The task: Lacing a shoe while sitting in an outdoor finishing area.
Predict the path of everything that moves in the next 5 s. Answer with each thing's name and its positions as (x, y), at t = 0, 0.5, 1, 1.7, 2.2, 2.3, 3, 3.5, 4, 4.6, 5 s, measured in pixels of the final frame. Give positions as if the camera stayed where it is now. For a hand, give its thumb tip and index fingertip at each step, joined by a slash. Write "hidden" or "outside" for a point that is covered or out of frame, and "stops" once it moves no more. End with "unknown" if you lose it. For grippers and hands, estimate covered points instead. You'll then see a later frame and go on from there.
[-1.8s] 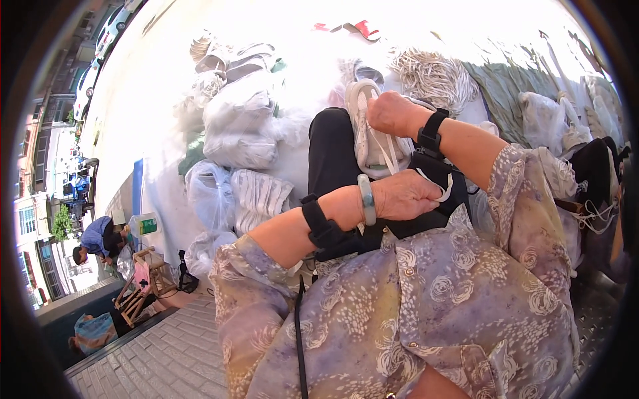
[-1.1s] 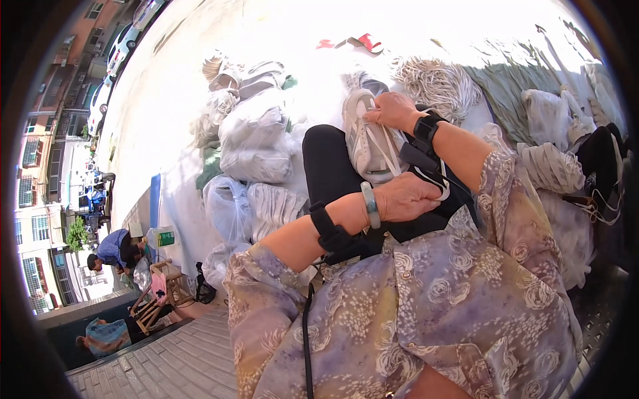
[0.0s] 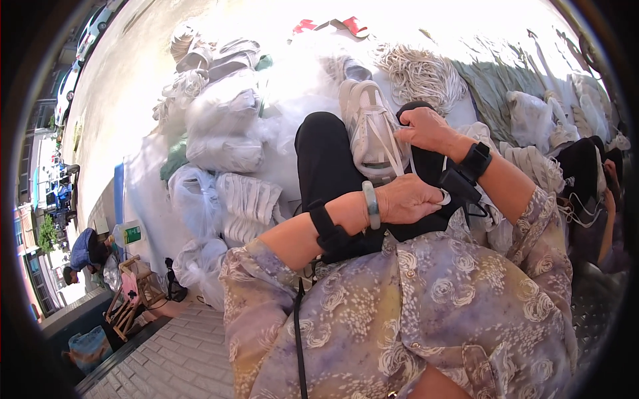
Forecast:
white sneaker upper: (374, 130) (370, 124) (361, 124) (364, 126) stops
white flat shoelace: (386, 146) (387, 141) (376, 143) (388, 140) (374, 123) (377, 121) (367, 124) (372, 122) (368, 123) (345, 131) (305, 137)
left hand: (438, 206)/(431, 204) (436, 201)/(430, 202) (438, 191)/(429, 207) (438, 210)/(432, 207) (369, 227)/(379, 216) (338, 213)/(347, 200) (306, 165)/(304, 150) (360, 131)/(365, 125) (307, 163)/(303, 165) (171, 230)/(170, 231) (105, 228)/(104, 231)
right hand: (396, 133)/(407, 128) (401, 147)/(406, 143) (387, 149)/(394, 144) (381, 161)/(367, 139) (470, 169)/(478, 164) (490, 152)/(500, 152) (418, 135)/(411, 121) (392, 136)/(388, 130) (450, 124)/(449, 121) (520, 86)/(517, 85) (477, 50)/(476, 57)

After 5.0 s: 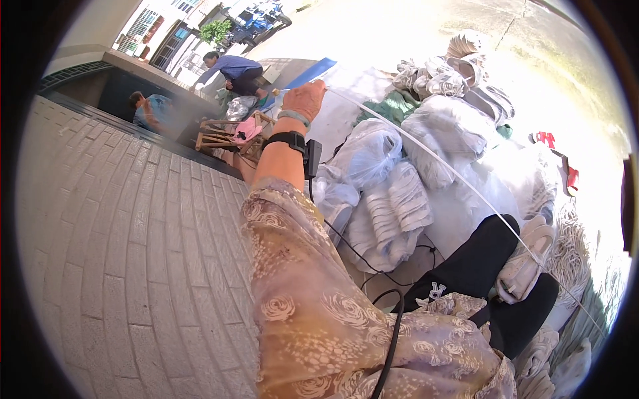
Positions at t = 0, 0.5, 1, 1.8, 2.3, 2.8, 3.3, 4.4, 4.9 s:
white flat shoelace: (509, 227) (529, 255) (531, 264) (534, 256) (535, 257) (521, 253) (528, 254) (528, 247) (528, 248)
left hand: (326, 91)/(321, 91) (477, 259)/(463, 264) (518, 275)/(524, 268) (528, 267)/(526, 267) (530, 266)/(528, 268) (510, 200)/(512, 203) (523, 243)/(516, 246) (526, 245)/(522, 238) (517, 267)/(523, 248)
right hand: (606, 288)/(601, 291) (540, 308)/(534, 312) (537, 276)/(533, 280) (539, 267)/(538, 267) (541, 265)/(540, 264) (536, 267)/(537, 266) (529, 274)/(530, 274) (531, 271)/(533, 260) (529, 268)/(528, 263)

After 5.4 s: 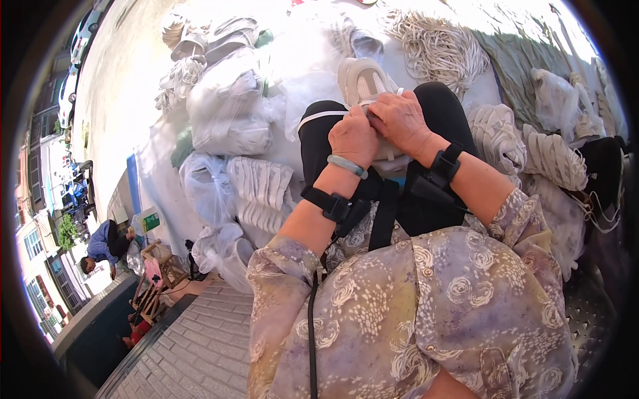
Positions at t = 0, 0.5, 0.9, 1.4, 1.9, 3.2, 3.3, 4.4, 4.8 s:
white sneaker upper: (372, 108) (374, 106) (376, 112) (375, 114) (378, 112) (377, 109) (376, 109) (382, 115) (382, 116)
white flat shoelace: (361, 104) (360, 107) (380, 112) (387, 116) (388, 104) (383, 99) (382, 99) (365, 115) (375, 115)
left hand: (368, 124)/(359, 117) (368, 124)/(369, 110) (365, 126)/(364, 107) (358, 102)/(352, 94) (377, 119)/(369, 115) (383, 117)/(382, 109) (383, 116)/(382, 108) (256, 202)/(252, 199) (254, 209)/(250, 208)
right hand: (374, 120)/(375, 118) (374, 116)/(375, 113) (495, 163)/(501, 164) (500, 192)/(504, 190) (408, 131)/(409, 125) (392, 127)/(400, 104) (394, 125)/(400, 105) (412, 125)/(420, 115) (400, 119)/(403, 97)

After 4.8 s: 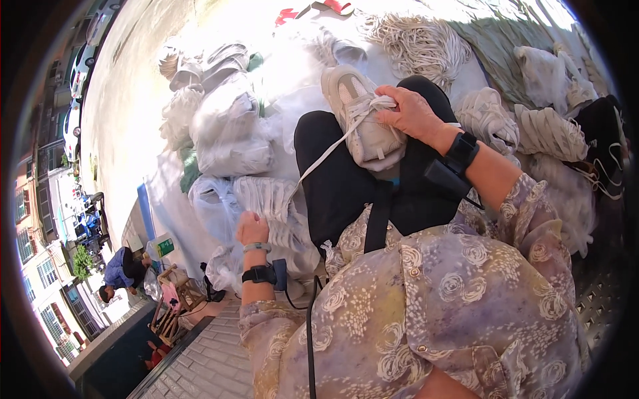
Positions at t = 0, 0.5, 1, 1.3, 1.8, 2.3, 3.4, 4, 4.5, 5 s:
left hand: (259, 224)/(256, 223) (353, 132)/(345, 128) (353, 133)/(349, 132) (339, 156)/(340, 157) (336, 208)/(331, 207) (344, 216)/(338, 215) (261, 185)/(261, 182) (256, 201)/(257, 197) (195, 232)/(194, 232) (156, 255)/(162, 263)
right hand: (380, 118)/(380, 96) (398, 108)/(402, 105) (388, 104)/(406, 103) (378, 113)/(395, 112) (365, 112)/(376, 111) (368, 110)/(374, 107) (386, 115)/(393, 114) (391, 119)/(397, 119) (570, 100)/(567, 92) (587, 92)/(585, 99)

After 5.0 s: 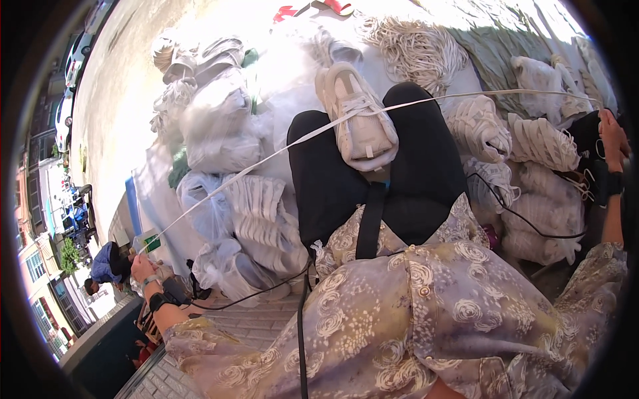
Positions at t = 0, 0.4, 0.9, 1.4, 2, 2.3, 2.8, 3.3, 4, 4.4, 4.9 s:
white flat shoelace: (357, 112) (357, 112) (362, 98) (358, 98) (354, 101) (353, 102) (355, 101) (343, 108) (362, 116) (375, 117) (361, 99)
left hand: (144, 250)/(149, 258) (321, 162)/(322, 175) (364, 102)/(365, 109) (344, 113)/(345, 122) (331, 114)/(328, 114) (327, 113)/(325, 113) (348, 120)/(322, 114) (345, 135)/(340, 120) (343, 133)/(341, 116) (359, 119)/(356, 106) (371, 114)/(365, 115)
right hand: (584, 105)/(582, 111) (404, 129)/(402, 136) (379, 95)/(374, 95) (378, 100)/(379, 101) (376, 106)/(380, 99) (381, 110)/(386, 98) (386, 103)/(384, 98) (352, 122)/(352, 119) (490, 157)/(494, 157) (479, 173)/(480, 161) (383, 123)/(383, 114)

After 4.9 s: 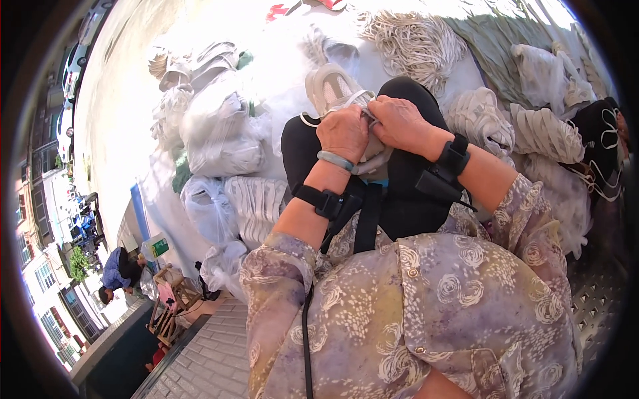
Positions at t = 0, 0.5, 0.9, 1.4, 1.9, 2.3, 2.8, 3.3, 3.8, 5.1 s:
white flat shoelace: (352, 101) (359, 98) (345, 119) (344, 121) (350, 112) (353, 110) (351, 112) (363, 120) (362, 118) (350, 119)
left hand: (364, 115)/(358, 116) (364, 111)/(361, 113) (260, 214)/(256, 212) (264, 210)/(261, 212) (330, 118)/(331, 104) (339, 115)/(341, 106) (319, 106)/(320, 101) (330, 124)/(328, 115) (343, 137)/(339, 117) (314, 145)/(316, 145)
right hand: (376, 124)/(376, 115) (378, 120)/(370, 104) (381, 123)/(373, 97) (378, 116)/(375, 98) (371, 114)/(372, 104) (371, 116)/(371, 104) (378, 117)/(387, 115) (501, 129)/(504, 137) (439, 152)/(442, 147) (378, 120)/(374, 114)

